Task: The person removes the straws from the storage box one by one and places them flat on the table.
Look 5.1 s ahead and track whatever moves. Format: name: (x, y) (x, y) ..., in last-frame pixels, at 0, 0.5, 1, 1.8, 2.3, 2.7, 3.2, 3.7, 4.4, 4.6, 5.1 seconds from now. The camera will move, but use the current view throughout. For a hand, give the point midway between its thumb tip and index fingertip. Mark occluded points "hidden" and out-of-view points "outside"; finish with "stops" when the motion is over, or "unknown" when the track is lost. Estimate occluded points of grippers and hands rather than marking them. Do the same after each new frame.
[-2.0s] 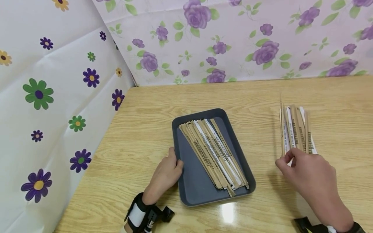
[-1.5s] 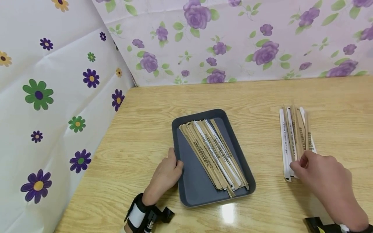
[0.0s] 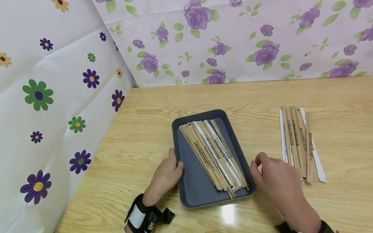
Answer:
brown paper-wrapped straw: hidden hidden hidden (206, 151) (252, 143) (270, 137) (286, 144) (298, 140) (309, 142) (310, 143) (312, 144)
right hand: (252, 164) (233, 173) (222, 184) (229, 178) (242, 166) (260, 162) (271, 166) (286, 165) (305, 172) (308, 172) (313, 171)

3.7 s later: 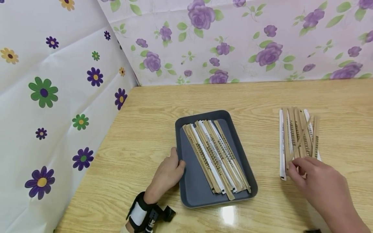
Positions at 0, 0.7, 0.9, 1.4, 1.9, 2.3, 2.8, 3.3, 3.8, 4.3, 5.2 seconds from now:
brown paper-wrapped straw: (300, 140) (311, 143) (312, 144) (314, 145) (316, 150) stops
brown paper-wrapped straw: hidden hidden hidden hidden hidden hidden hidden hidden (224, 149) (231, 141) (273, 131)
right hand: (288, 165) (307, 173) (309, 173) (315, 172) (310, 165) (275, 163) (244, 163) (231, 179) (234, 180) (242, 172) (278, 165)

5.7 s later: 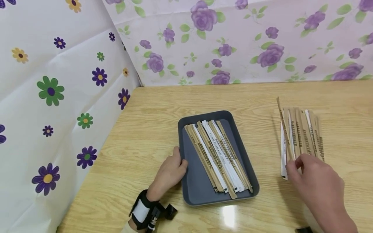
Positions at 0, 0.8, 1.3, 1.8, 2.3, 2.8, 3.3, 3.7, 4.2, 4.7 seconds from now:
brown paper-wrapped straw: (286, 132) (299, 134) (302, 140) (295, 139) (296, 145) stops
white paper-wrapped straw: (221, 153) (221, 153) (221, 153) (221, 153) (221, 153) (221, 153) (221, 153) (221, 152) (222, 144) (255, 130)
right hand: (288, 165) (300, 167) (304, 167) (295, 164) (248, 164) (231, 168) (229, 175) (232, 178) (235, 172) (263, 162)

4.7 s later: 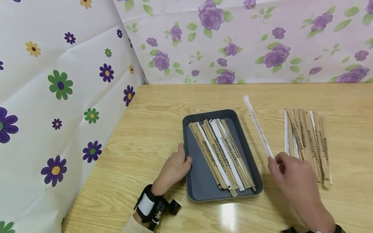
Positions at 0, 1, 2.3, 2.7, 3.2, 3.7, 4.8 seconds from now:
white paper-wrapped straw: (259, 129) (309, 128) (295, 141) (293, 143) stops
brown paper-wrapped straw: hidden hidden hidden hidden (238, 152) (238, 152) (241, 145)
right hand: (267, 161) (310, 160) (299, 168) (297, 165) (261, 164) (239, 165) (243, 173)

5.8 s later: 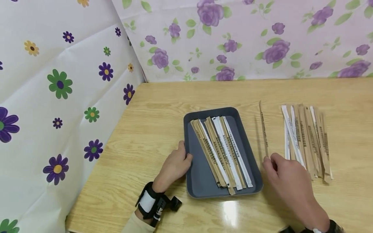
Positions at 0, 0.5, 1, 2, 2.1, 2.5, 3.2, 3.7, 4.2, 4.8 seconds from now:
brown paper-wrapped straw: (264, 132) (282, 132) (289, 133) (301, 132) (302, 132) (309, 133) (312, 137) (314, 141) stops
right hand: (268, 164) (283, 162) (289, 162) (298, 162) (300, 162) (306, 163) (308, 164) (307, 164) (284, 160) (240, 160)

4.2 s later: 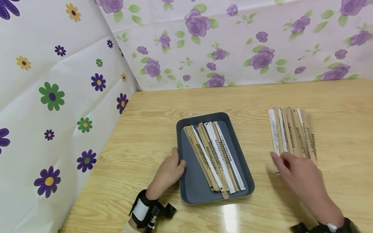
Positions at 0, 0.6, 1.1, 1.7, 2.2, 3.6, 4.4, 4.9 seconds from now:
white paper-wrapped straw: (230, 156) (230, 156) (228, 154) (232, 149) (251, 143) (283, 142) (288, 143) (289, 144)
right hand: (274, 161) (232, 163) (235, 179) (236, 172) (251, 163) (284, 163) (286, 162) (286, 162)

